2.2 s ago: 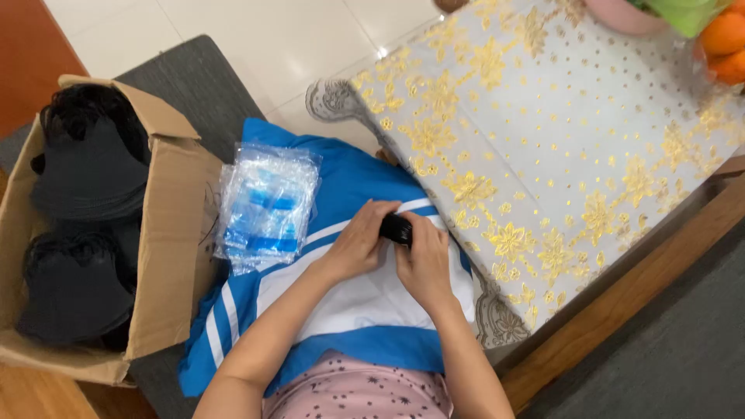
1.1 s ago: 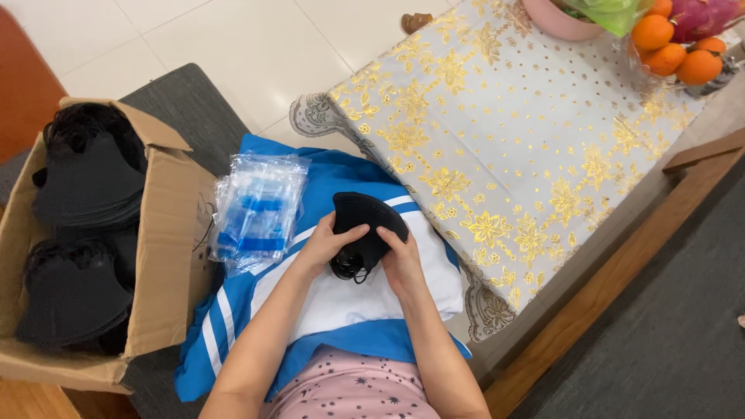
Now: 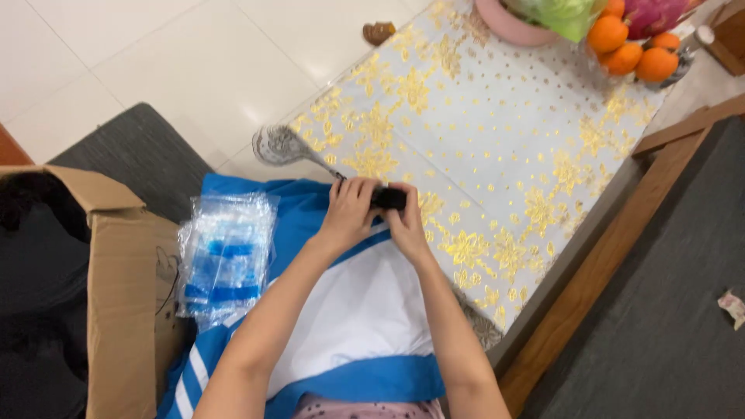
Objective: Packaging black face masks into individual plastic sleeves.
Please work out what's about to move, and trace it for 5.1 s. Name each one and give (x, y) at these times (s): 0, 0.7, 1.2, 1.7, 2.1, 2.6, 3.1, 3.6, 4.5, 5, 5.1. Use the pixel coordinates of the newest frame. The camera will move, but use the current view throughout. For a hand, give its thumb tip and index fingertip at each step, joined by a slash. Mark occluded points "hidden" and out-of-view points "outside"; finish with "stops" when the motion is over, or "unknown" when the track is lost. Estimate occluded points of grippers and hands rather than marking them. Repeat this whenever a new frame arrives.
stack of black face masks: (387, 198) (357, 197) (353, 203) (344, 203) (333, 197) (349, 177) (349, 175) (356, 180) (357, 181) (349, 184) (347, 183)
black face mask: hidden hidden hidden (370, 190) (408, 183) stops
left hand: (377, 211)/(379, 184) (372, 210)/(369, 195) (372, 211)/(346, 196) (364, 213)/(345, 198) (350, 205)/(334, 192) (365, 183)/(345, 173) (362, 180)/(343, 171) (373, 181)/(346, 179) (374, 190)/(351, 179) (374, 191)/(353, 180) (377, 189)/(359, 176)
right hand: (392, 212)/(393, 186) (381, 199)/(382, 184) (381, 208)/(392, 183) (374, 210)/(375, 204) (421, 192)/(421, 195) (406, 200)/(415, 179) (406, 199)/(413, 175) (396, 202)/(398, 181) (381, 188)/(389, 168) (382, 193)/(381, 189) (385, 193)/(385, 187)

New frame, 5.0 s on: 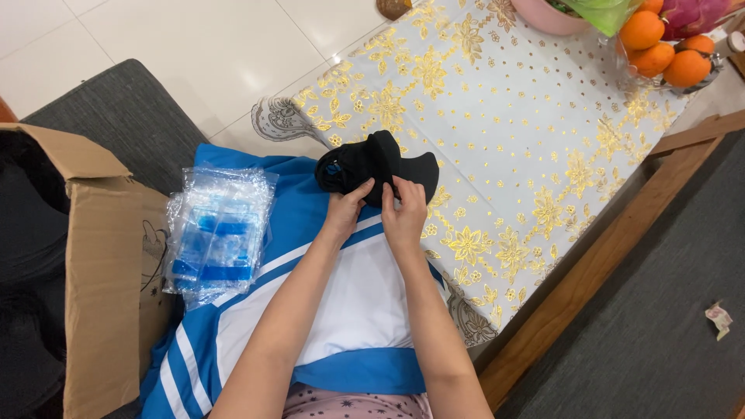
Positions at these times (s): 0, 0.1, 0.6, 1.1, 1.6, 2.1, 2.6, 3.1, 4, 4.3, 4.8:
stack of black face masks: (352, 170) (351, 169) (354, 170) (354, 170) (352, 169) (331, 182) (344, 194) (354, 203) (346, 207) stops
black face mask: (384, 158) (384, 156) (415, 173) (413, 179) (413, 176) (405, 175) (411, 174) (414, 176) (414, 176) hidden hidden
black face mask: hidden hidden hidden hidden hidden hidden hidden hidden (381, 207) (415, 176) (411, 178)
left hand: (378, 180)/(356, 165) (382, 178)/(364, 162) (371, 179)/(361, 163) (371, 178)/(361, 162) (368, 177)/(357, 161) (347, 192)/(339, 179) (363, 207)/(349, 191) (379, 213)/(357, 203) (379, 212)/(365, 204) (370, 216)/(357, 199) (367, 217)/(354, 199)
right hand: (388, 184)/(388, 180) (391, 184)/(392, 178) (426, 191)/(427, 193) (421, 197)/(443, 191) (414, 197)/(419, 174) (412, 199)/(417, 180) (413, 197)/(422, 183) (402, 210)/(406, 190) (393, 218)/(392, 215) (428, 195)/(428, 190) (427, 196)/(439, 185)

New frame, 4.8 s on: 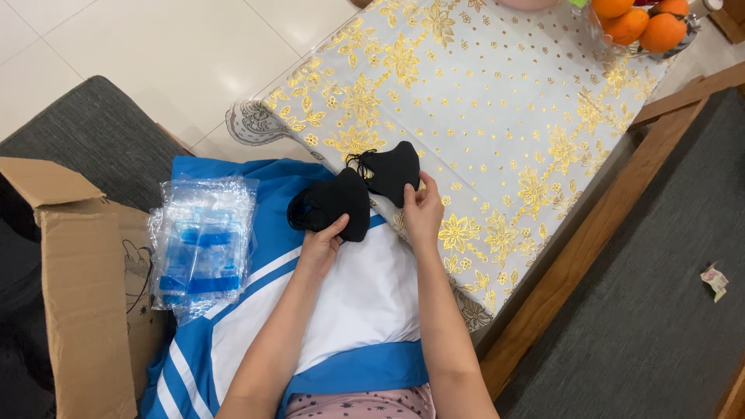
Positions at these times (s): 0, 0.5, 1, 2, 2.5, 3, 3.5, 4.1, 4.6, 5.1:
stack of black face masks: (332, 206) (338, 210) (337, 210) (332, 218) (328, 215) (327, 227) (327, 217) (344, 228) (324, 226) (321, 220)
black face mask: hidden hidden hidden (360, 201) (388, 175) (390, 170) (387, 170) (393, 172) (393, 172) hidden
black face mask: hidden hidden hidden hidden hidden hidden hidden hidden (354, 210) (387, 173)
left hand: (351, 214)/(337, 198) (359, 220)/(344, 203) (352, 216)/(341, 203) (364, 219)/(344, 208) (351, 222)/(336, 208) (353, 236)/(332, 222) (352, 222)/(334, 211) (373, 230)/(345, 215) (363, 220)/(329, 215) (343, 227)/(326, 214)
right hand: (410, 187)/(421, 175) (398, 190)/(409, 174) (399, 190)/(410, 175) (366, 218)/(367, 206) (399, 194)/(400, 191) (403, 186)/(417, 178) (401, 187)/(420, 176) (374, 210)/(379, 181) (361, 228)/(364, 218) (400, 188)/(401, 185)

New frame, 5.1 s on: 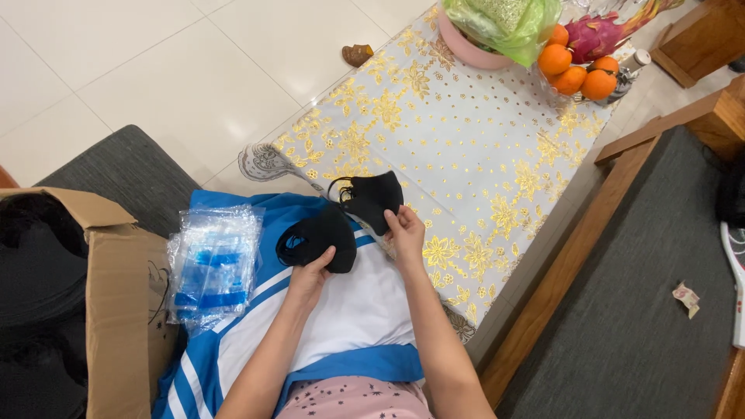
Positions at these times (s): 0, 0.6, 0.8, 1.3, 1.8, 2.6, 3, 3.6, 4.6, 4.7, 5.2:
stack of black face masks: (319, 240) (319, 242) (320, 243) (322, 241) (328, 241) (321, 244) (316, 245) (311, 239) (325, 236) (328, 238) (331, 250)
black face mask: hidden hidden hidden hidden hidden (350, 224) (340, 223) (377, 198) stops
left hand: (338, 244)/(323, 235) (338, 247)/(322, 237) (339, 247)/(323, 238) (342, 244)/(326, 235) (348, 252)/(336, 239) (348, 248)/(331, 237) (345, 247)/(334, 239) (330, 241)/(316, 244) (342, 238)/(333, 230) (349, 246)/(339, 232) (352, 265)/(337, 252)
right hand: (387, 212)/(388, 210) (392, 209)/(398, 203) (390, 208)/(401, 201) (391, 209)/(397, 202) (359, 237)/(366, 214) (355, 243)/(354, 230) (350, 246)/(342, 232) (390, 207)/(395, 205) (350, 242)/(361, 216) (352, 242)/(363, 215) (360, 226)/(358, 208)

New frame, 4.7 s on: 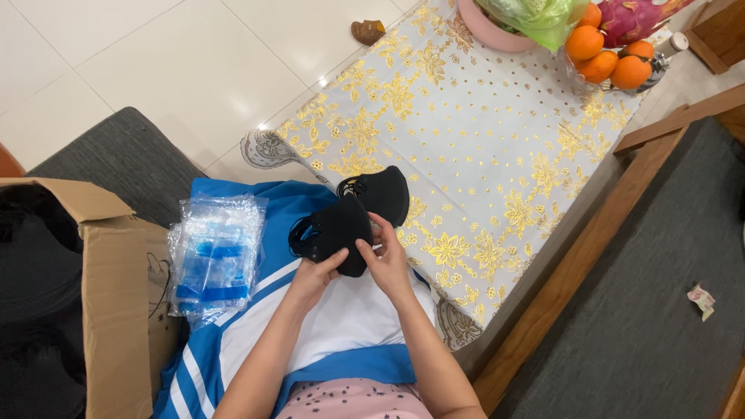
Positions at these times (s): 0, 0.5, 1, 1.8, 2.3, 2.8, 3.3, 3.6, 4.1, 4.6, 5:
stack of black face masks: (333, 236) (335, 250) (334, 246) (314, 238) (309, 239) (319, 240) (336, 244) (339, 251) (340, 258) (321, 248) (317, 250)
black face mask: hidden hidden hidden (368, 202) (382, 192) stops
left hand: (355, 247)/(344, 230) (357, 265)/(342, 250) (359, 256)/(341, 238) (336, 240)/(323, 239) (329, 245)/(317, 236) (337, 245)/(325, 235) (351, 256)/(344, 239) (353, 265)/(345, 249) (358, 269)/(349, 252) (347, 255)/(334, 243) (342, 256)/(328, 243)
right hand: (358, 242)/(370, 213) (366, 227)/(364, 208) (359, 239)/(367, 222) (388, 221)/(388, 215) (399, 210)/(403, 205) (400, 214)/(415, 203) (366, 242)/(374, 216) (372, 230)/(377, 212) (367, 226)/(366, 222) (354, 254)/(357, 240) (359, 243)/(351, 236)

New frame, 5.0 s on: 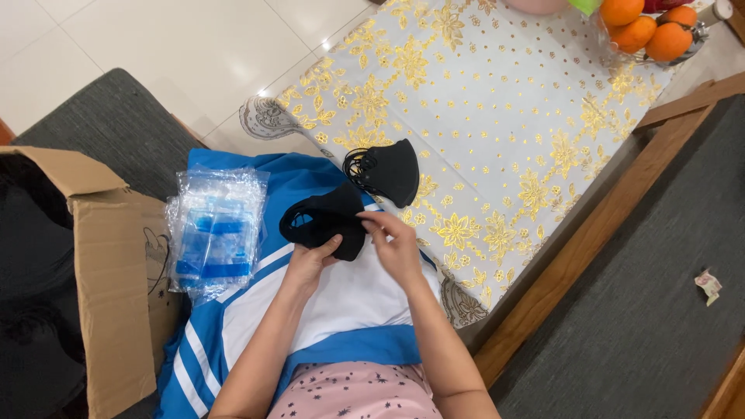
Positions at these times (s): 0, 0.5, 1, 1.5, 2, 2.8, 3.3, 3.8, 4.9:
stack of black face masks: (321, 227) (314, 218) (317, 219) (326, 219) (337, 222) (337, 230) (317, 224) (315, 219) (324, 221)
black face mask: (339, 204) (392, 167) (390, 167) (392, 169) (392, 169) (392, 169) (392, 169) hidden hidden
black face mask: hidden hidden hidden hidden hidden hidden (344, 205) (390, 165) (391, 168)
left hand: (347, 233)/(332, 220) (336, 228)/(314, 222) (339, 227)/(317, 218) (346, 230)/(335, 214) (353, 238)/(345, 216) (356, 244)/(343, 222) (348, 230)/(331, 212) (339, 226)/(317, 210) (345, 228)/(324, 213)
right hand: (366, 220)/(358, 214) (407, 185)/(412, 178) (405, 188)/(419, 175) (396, 195)/(398, 188) (364, 226)/(376, 194) (367, 217)/(368, 209) (359, 228)/(357, 219) (401, 188)/(403, 184) (405, 189)/(421, 178)

